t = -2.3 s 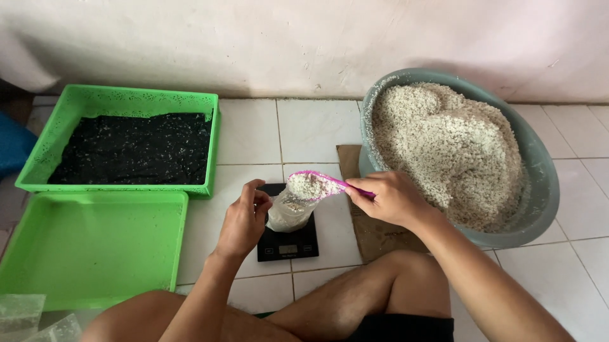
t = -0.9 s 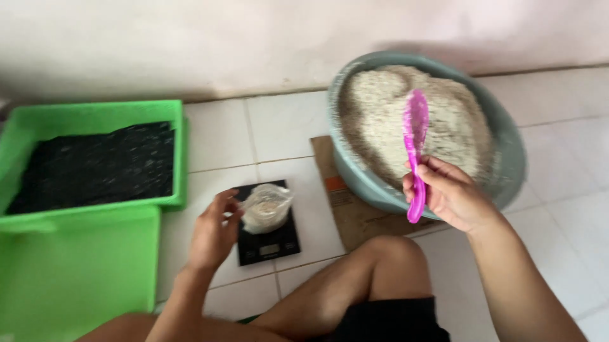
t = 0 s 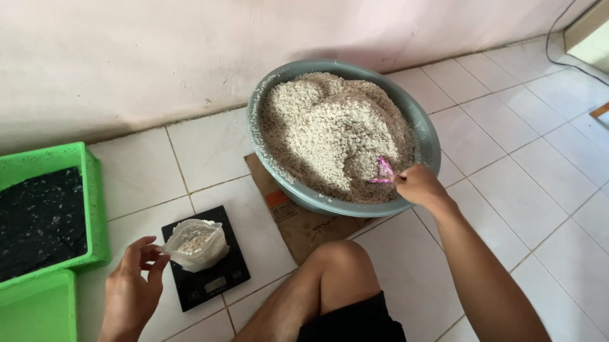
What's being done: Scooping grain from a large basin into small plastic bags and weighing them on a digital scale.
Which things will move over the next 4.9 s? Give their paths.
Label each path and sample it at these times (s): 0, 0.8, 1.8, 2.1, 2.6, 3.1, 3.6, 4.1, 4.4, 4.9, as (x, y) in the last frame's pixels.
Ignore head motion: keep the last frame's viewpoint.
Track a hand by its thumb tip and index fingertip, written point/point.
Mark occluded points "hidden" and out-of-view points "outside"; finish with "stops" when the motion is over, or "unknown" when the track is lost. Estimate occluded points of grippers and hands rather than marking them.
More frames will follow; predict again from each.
pink plastic scoop: (385, 174) (376, 165) (206, 220) (208, 222) (197, 233) (246, 187) (378, 106) (366, 118) (373, 127) (388, 126)
small clear plastic bag of grain: (197, 245) (192, 247) (178, 257) (177, 258) (178, 255) (180, 253) (186, 251) stops
left hand: (165, 259)/(153, 239) (160, 261)/(148, 240) (154, 262)/(139, 239) (154, 263)/(137, 238) (153, 264)/(138, 238) (155, 271)/(141, 242) (152, 282)/(148, 241) stops
right hand: (397, 180)/(403, 194) (396, 181)/(398, 186) (233, 217)/(218, 210) (234, 215)/(228, 209) (242, 224)/(223, 219) (271, 197)/(267, 188) (401, 120)/(402, 114) (379, 132)/(383, 150) (389, 138)/(386, 142) (404, 137)/(406, 144)

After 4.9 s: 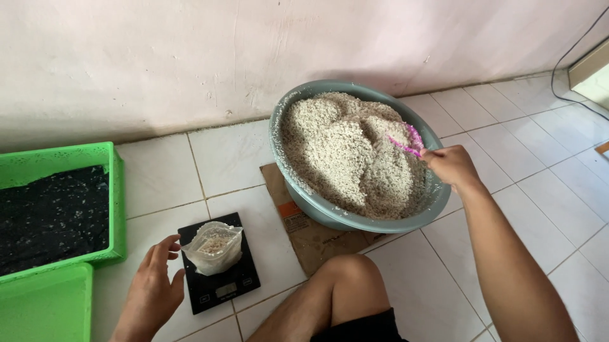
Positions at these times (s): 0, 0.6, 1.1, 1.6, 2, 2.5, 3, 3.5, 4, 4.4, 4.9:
pink plastic scoop: (408, 143) (315, 171) (235, 216) (230, 227) (232, 232) (314, 159) (417, 170) (379, 156) (399, 159) (398, 161) (396, 165)
left hand: (180, 276)/(178, 238) (178, 267)/(177, 243) (183, 259)/(181, 240) (184, 257)/(179, 238) (185, 258)/(180, 239) (173, 266)/(172, 244) stops
right hand: (423, 154)/(425, 161) (341, 189)/(337, 186) (261, 221)/(256, 216) (257, 225)/(249, 218) (271, 226)/(257, 222) (335, 182)/(333, 165) (440, 182)/(439, 182) (389, 159)/(396, 178) (414, 168)/(416, 175) (414, 173)/(416, 175) (414, 177)/(415, 181)

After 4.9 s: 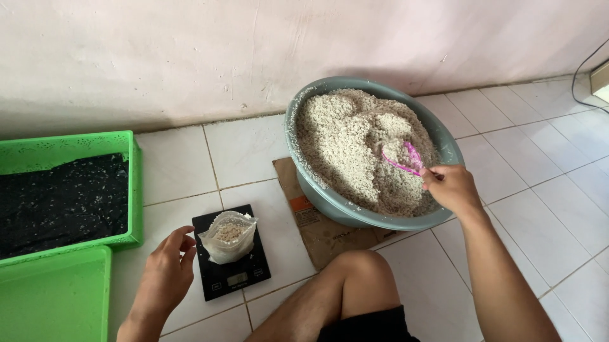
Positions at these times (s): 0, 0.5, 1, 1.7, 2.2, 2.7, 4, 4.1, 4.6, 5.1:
pink plastic scoop: (408, 161) (395, 159) (283, 201) (249, 213) (242, 220) (326, 163) (417, 162) (416, 166) (421, 167) (329, 188)
right hand: (426, 174)/(426, 178) (413, 178)/(414, 176) (310, 213)/(307, 207) (276, 212)/(271, 209) (281, 215)/(268, 215) (348, 181)/(347, 168) (432, 175)/(431, 175) (432, 179)/(430, 184) (438, 182)/(437, 181) (352, 204)/(350, 197)

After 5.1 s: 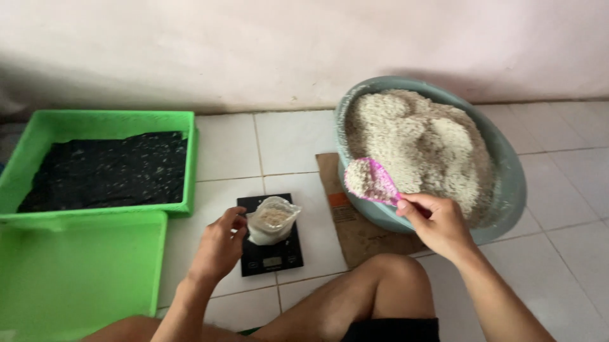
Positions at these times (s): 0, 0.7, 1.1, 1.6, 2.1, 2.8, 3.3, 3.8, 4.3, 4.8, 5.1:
pink plastic scoop: (379, 187) (304, 195) (297, 201) (324, 192) (465, 172) (485, 188) (475, 187) (475, 186) (378, 186) (307, 194) (296, 204)
left hand: (241, 232)/(243, 211) (244, 233)/(247, 210) (244, 233)/(247, 210) (243, 232)/(246, 209) (245, 230)/(246, 210) (243, 230)/(242, 213) (245, 229)/(244, 209) (247, 227)/(243, 205) (246, 226)/(246, 203) (246, 225)/(236, 192) (247, 223)/(231, 189)
right hand: (401, 206)/(399, 199) (327, 201)/(320, 194) (322, 204)/(316, 201) (349, 201)/(343, 194) (484, 195)/(487, 185) (503, 201)/(497, 207) (491, 202)/(492, 201) (496, 206)/(495, 201) (402, 208)/(397, 203) (330, 200)/(323, 193) (325, 207)/(317, 205)

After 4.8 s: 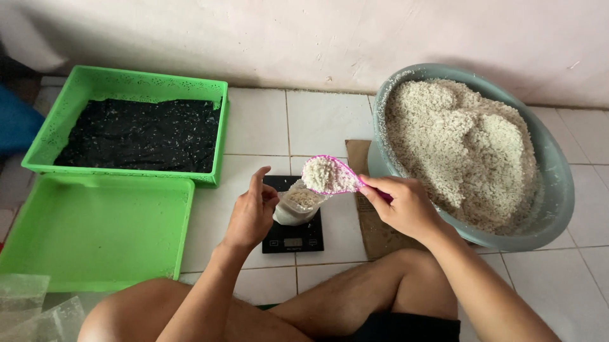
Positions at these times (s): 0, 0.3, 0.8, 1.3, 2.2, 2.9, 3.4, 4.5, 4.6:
pink plastic scoop: (340, 179) (326, 188) (492, 168) (489, 193) stops
small clear plastic bag of grain: (298, 204) (297, 205) (299, 202) (301, 198) (301, 193) (307, 193) (300, 195) (303, 195) (305, 194)
left hand: (274, 203)/(267, 169) (274, 201)/(262, 165) (273, 203)/(273, 174) (273, 200)/(273, 168) (278, 198)/(281, 175) (283, 202)/(282, 179) stops
right hand: (365, 187)/(358, 180) (357, 194)/(349, 191) (513, 196)/(517, 186) (343, 207)/(338, 185) (324, 192)/(323, 188) (332, 187)/(330, 186) (320, 192)/(321, 190) (327, 201)/(325, 188) (328, 202)/(326, 190)

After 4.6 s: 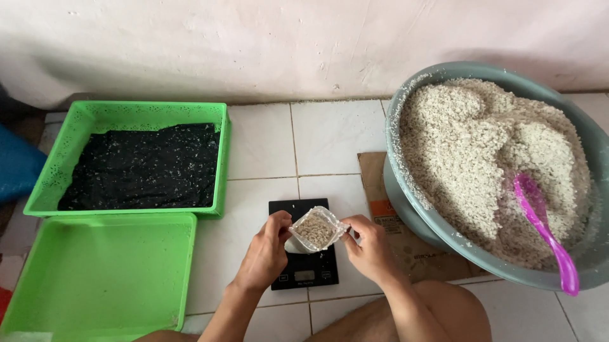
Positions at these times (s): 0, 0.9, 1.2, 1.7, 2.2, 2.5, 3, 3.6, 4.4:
pink plastic scoop: (540, 221) (540, 221) (540, 221) (540, 221) (540, 221) (540, 221) (540, 221) (553, 205) (562, 221)
left hand: (286, 236)/(287, 220) (283, 242)/(284, 218) (279, 245)/(285, 221) (283, 245)/(285, 223) (286, 245)/(292, 224) (286, 249)/(289, 228) (283, 248)/(284, 230) (278, 249)/(283, 225) (277, 247)/(274, 222)
right hand: (342, 237)/(338, 224) (342, 239)/(338, 229) (344, 240)/(339, 230) (345, 242)/(340, 231) (336, 243)/(334, 232) (339, 246)/(337, 226) (355, 241)/(345, 222) (568, 229)/(593, 213) outside

